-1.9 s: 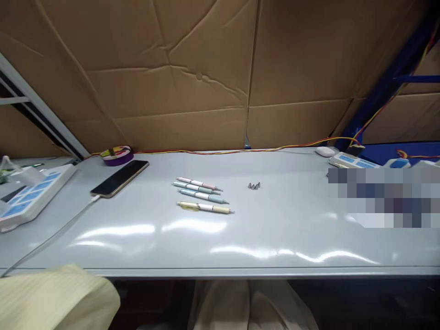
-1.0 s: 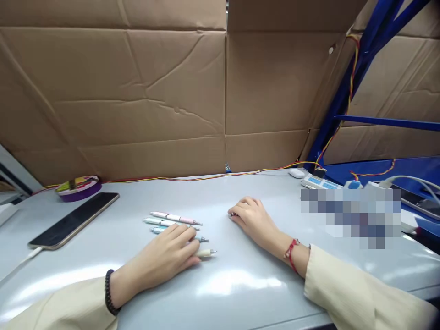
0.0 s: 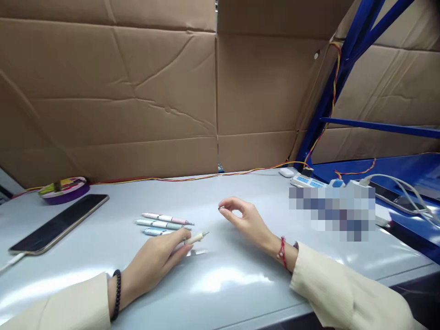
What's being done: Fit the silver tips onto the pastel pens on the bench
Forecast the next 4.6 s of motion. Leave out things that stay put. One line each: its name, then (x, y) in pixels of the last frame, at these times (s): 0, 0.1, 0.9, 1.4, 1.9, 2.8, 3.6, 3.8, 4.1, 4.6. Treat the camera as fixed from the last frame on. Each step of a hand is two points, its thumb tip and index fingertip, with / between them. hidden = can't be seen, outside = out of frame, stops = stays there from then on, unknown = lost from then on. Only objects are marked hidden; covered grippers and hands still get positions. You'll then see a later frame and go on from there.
pastel yellow pen: (190, 241) (191, 237) (198, 240) (199, 245) (197, 246) (196, 253) (180, 252) stops
pastel blue pen: (159, 233) (159, 233) (159, 233) (159, 233) (159, 233) (159, 233) (174, 232) (178, 231) (190, 231) (186, 229)
silver pen tip: (221, 208) (219, 215) (211, 235) (211, 240) (211, 241) (211, 248) stops
silver pen tip: hidden hidden hidden hidden hidden hidden (226, 213) (216, 222) (213, 225) (217, 218)
left hand: (189, 244)/(188, 247) (188, 242)/(188, 245) (191, 246)/(190, 251) (192, 252)/(190, 257) (191, 252)/(189, 256) (193, 258)/(190, 257) (170, 227)/(170, 234) (174, 227)/(172, 238) (180, 231)/(180, 239) (178, 229)/(176, 238)
right hand: (222, 211)/(218, 210) (219, 217)/(216, 216) (207, 239)/(204, 237) (206, 244)/(209, 245) (207, 245)/(208, 244) (207, 242)/(219, 255) (225, 214)/(224, 217) (217, 225)/(213, 223) (212, 230)/(208, 228) (216, 223)/(213, 220)

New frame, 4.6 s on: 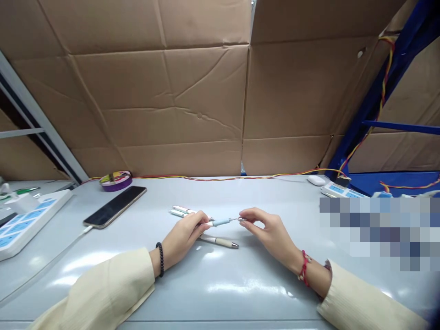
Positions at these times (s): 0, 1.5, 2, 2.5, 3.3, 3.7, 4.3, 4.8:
pastel blue pen: (216, 223) (219, 227) (220, 230) (219, 232) (217, 229) (212, 230) stops
pastel pink pen: (187, 211) (187, 211) (187, 211) (187, 211) (187, 211) (187, 211) (199, 221) (198, 198)
silver pen tip: (241, 218) (239, 224) (237, 227) (236, 231) (236, 230) (234, 237) stops
silver pen tip: hidden hidden hidden hidden (247, 216) (245, 216) (235, 209) (225, 216)
left hand: (207, 223)/(205, 231) (209, 226)/(209, 233) (212, 229)/(210, 235) (213, 230)/(210, 236) (213, 231)/(212, 232) (201, 214)/(205, 217) (206, 220)/(204, 216) (203, 217)/(209, 214)
right hand: (243, 222)/(240, 219) (241, 226)/(236, 224) (237, 229)/(237, 231) (238, 228)/(241, 240) (257, 208)/(249, 219) (247, 217)/(245, 217) (237, 214)/(234, 212) (228, 220)/(224, 220)

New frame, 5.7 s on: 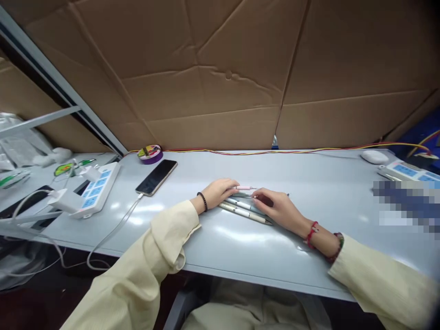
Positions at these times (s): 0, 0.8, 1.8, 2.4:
pastel pink pen: (241, 188) (249, 194) (256, 193) (258, 193)
silver pen tip: (252, 195) (258, 184) (262, 193) (261, 191)
left hand: (238, 189)/(241, 189) (240, 188)/(242, 187) (245, 193)/(247, 194) (247, 194)/(250, 195)
right hand: (257, 200)/(254, 200) (260, 187)/(255, 185) (263, 194)/(260, 194) (261, 192)/(264, 199)

